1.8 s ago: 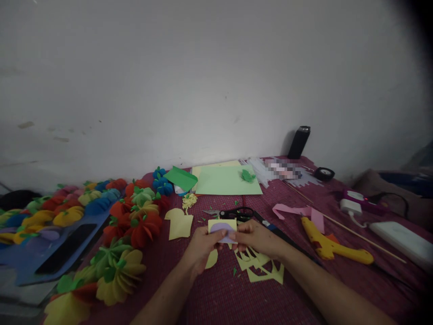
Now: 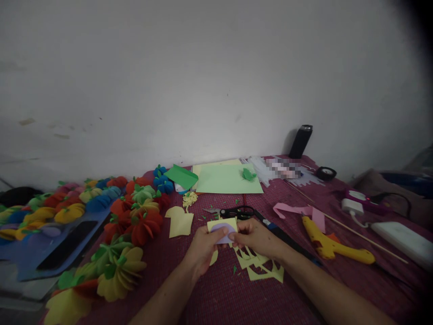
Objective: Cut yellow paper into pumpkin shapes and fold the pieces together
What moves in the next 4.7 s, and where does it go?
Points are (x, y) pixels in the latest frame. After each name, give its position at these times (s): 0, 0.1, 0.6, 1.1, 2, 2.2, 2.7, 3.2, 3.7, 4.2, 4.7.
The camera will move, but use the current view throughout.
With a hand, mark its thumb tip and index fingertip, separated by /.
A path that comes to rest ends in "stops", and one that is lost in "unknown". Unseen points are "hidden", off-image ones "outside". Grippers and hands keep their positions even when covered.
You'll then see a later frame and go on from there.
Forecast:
purple paper template: (224, 233) (224, 233) (224, 232) (224, 234) (224, 236) (221, 232) (204, 219) (196, 214) (185, 210) (190, 213) (190, 214)
black-handled scissors: (233, 213) (233, 213) (233, 213) (233, 213) (233, 213) (233, 213) (231, 216) (242, 204) (216, 230) (215, 235) (217, 234)
folded yellow paper piece: (223, 225) (222, 225) (223, 225) (223, 226) (223, 227) (219, 226) (202, 214) (193, 210) (182, 206) (187, 208) (187, 209)
left hand: (228, 229)/(230, 228) (228, 229)/(230, 229) (224, 223)/(229, 227) (227, 229)/(230, 229) (230, 231)/(233, 232) (226, 227)/(227, 227) (207, 215)/(207, 215) (196, 210)/(196, 207) (185, 207)/(185, 205) (190, 209)/(190, 206) (191, 208)/(190, 205)
right hand: (231, 236)/(234, 245) (231, 236)/(234, 245) (230, 235)/(233, 243) (231, 229)/(238, 244) (230, 238)/(235, 246) (233, 228)/(237, 240) (241, 221)/(235, 212) (242, 214)/(236, 204) (219, 244)/(213, 228) (218, 250)/(211, 239) (219, 250)/(213, 238)

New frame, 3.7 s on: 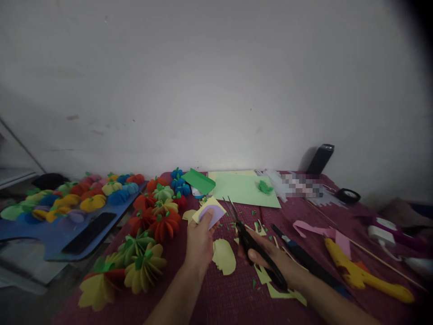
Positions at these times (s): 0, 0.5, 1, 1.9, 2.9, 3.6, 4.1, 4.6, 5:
purple paper template: (212, 214) (217, 218) (217, 219) (217, 218) (222, 222) (221, 222) (224, 224) (228, 227) (231, 230)
black-handled scissors: (246, 237) (245, 242) (245, 242) (248, 243) (252, 244) (252, 243) (259, 243) (266, 244) (272, 247)
folded yellow paper piece: (210, 209) (214, 213) (215, 213) (215, 213) (219, 216) (219, 216) (221, 219) (225, 222) (228, 224)
left hand: (213, 211)/(211, 209) (218, 214)/(216, 210) (219, 213)/(217, 210) (219, 213)/(217, 209) (223, 217)/(222, 214) (224, 217)/(221, 214) (227, 218)/(227, 217) (232, 221)/(232, 220) (234, 226)/(235, 224)
right hand: (249, 252)/(238, 236) (247, 259)/(237, 247) (246, 259)/(238, 246) (247, 259)/(238, 245) (258, 258)/(243, 244) (255, 258)/(244, 248) (266, 259)/(254, 255) (276, 263)/(268, 262) (284, 268)/(279, 269)

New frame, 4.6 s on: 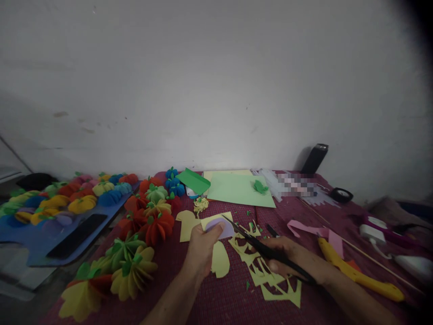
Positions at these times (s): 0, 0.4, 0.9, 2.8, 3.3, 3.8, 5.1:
purple paper template: (221, 228) (223, 231) (229, 239) (238, 254) (238, 255) (235, 251) (238, 252)
black-handled scissors: (259, 246) (264, 249) (271, 257) (282, 248) (286, 251) (278, 235) (242, 232)
folded yellow paper piece: (218, 223) (221, 225) (227, 233) (235, 246) (235, 247) (233, 243) (231, 242)
left hand: (224, 223)/(225, 221) (227, 227)/(228, 226) (234, 236)/(236, 236) (242, 253)/(245, 251) (242, 254)/(244, 251) (239, 250)/(241, 250) (245, 255)/(242, 256)
right hand: (269, 265)/(261, 264) (277, 271)/(272, 271) (292, 280)/(267, 269) (295, 275)/(275, 261) (306, 282)/(281, 260) (275, 256)/(267, 234) (245, 247)/(234, 229)

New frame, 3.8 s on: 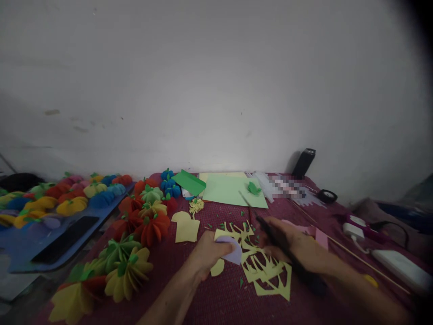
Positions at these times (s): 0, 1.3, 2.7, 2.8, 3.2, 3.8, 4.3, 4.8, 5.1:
purple paper template: (230, 249) (232, 249) (219, 233) (219, 233) (219, 233) (225, 240) (225, 240) (226, 241) (229, 245)
black-handled scissors: (270, 232) (237, 230) (260, 237) (262, 242) (267, 260) (251, 248) (249, 247) (253, 247) (259, 248)
folded yellow paper piece: (228, 241) (226, 240) (219, 226) (219, 226) (219, 226) (223, 231) (223, 232) (224, 234) (227, 238)
left hand: (233, 247)/(235, 248) (239, 252)/(237, 253) (221, 222)/(221, 220) (221, 222)/(222, 221) (222, 223)/(223, 222) (228, 228)/(228, 228) (228, 228)/(229, 229) (230, 231)/(229, 231) (233, 235)/(232, 236)
right hand: (267, 251)/(260, 232) (239, 245)/(229, 228) (264, 254)/(249, 241) unknown

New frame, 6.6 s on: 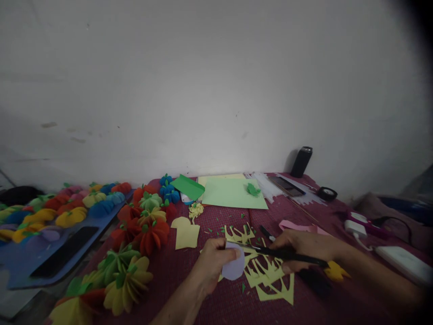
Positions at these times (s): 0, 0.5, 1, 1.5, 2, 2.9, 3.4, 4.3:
purple paper template: (234, 261) (225, 244) (219, 236) (231, 234) (233, 233) (255, 252) stops
black-handled scissors: (278, 254) (270, 213) (234, 226) (243, 222) (243, 219) (233, 236) (238, 232) (238, 232)
folded yellow paper piece: (234, 255) (224, 242) (218, 235) (228, 230) (235, 263) stops
left hand: (241, 252)/(240, 254) (228, 234)/(227, 234) (220, 227)/(219, 227) (228, 234)/(227, 233) (219, 227)/(221, 237) (194, 229)/(198, 221) (208, 243)/(219, 238) (198, 235)/(192, 226)
right hand: (286, 272)/(284, 271) (266, 233)/(263, 223) (224, 242)/(228, 226) (233, 235)/(238, 218) (235, 232)/(238, 216) (239, 242)/(233, 233) (246, 237)/(242, 232) (246, 238)/(242, 233)

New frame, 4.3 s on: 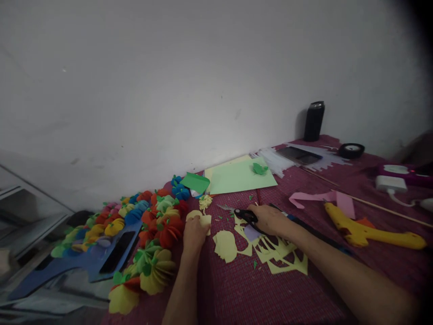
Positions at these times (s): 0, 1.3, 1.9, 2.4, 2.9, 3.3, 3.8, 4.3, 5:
purple paper template: (251, 233) (238, 203) (227, 221) (230, 213) (227, 214) (227, 214) (226, 213) (225, 219) (223, 219)
black-handled scissors: (245, 215) (253, 190) (239, 208) (243, 202) stops
folded yellow paper piece: (204, 222) (200, 210) (224, 223) (229, 212) (228, 212) (227, 212) (229, 211) (228, 216) (227, 215)
left hand: (208, 225)/(202, 218) (201, 212)/(199, 208) (228, 222)/(227, 216) (234, 229)/(234, 225) (230, 215)/(237, 218) (228, 216)/(233, 221) (227, 217)/(230, 221) (225, 217)/(230, 223) (224, 217)/(229, 219)
right hand: (254, 219)/(249, 215) (245, 201)/(245, 193) (232, 221)/(235, 205) (238, 214)/(239, 199) (239, 214)/(239, 198) (239, 209)/(240, 196) (234, 214)/(240, 200) (235, 220)/(236, 203) (235, 213)/(238, 202)

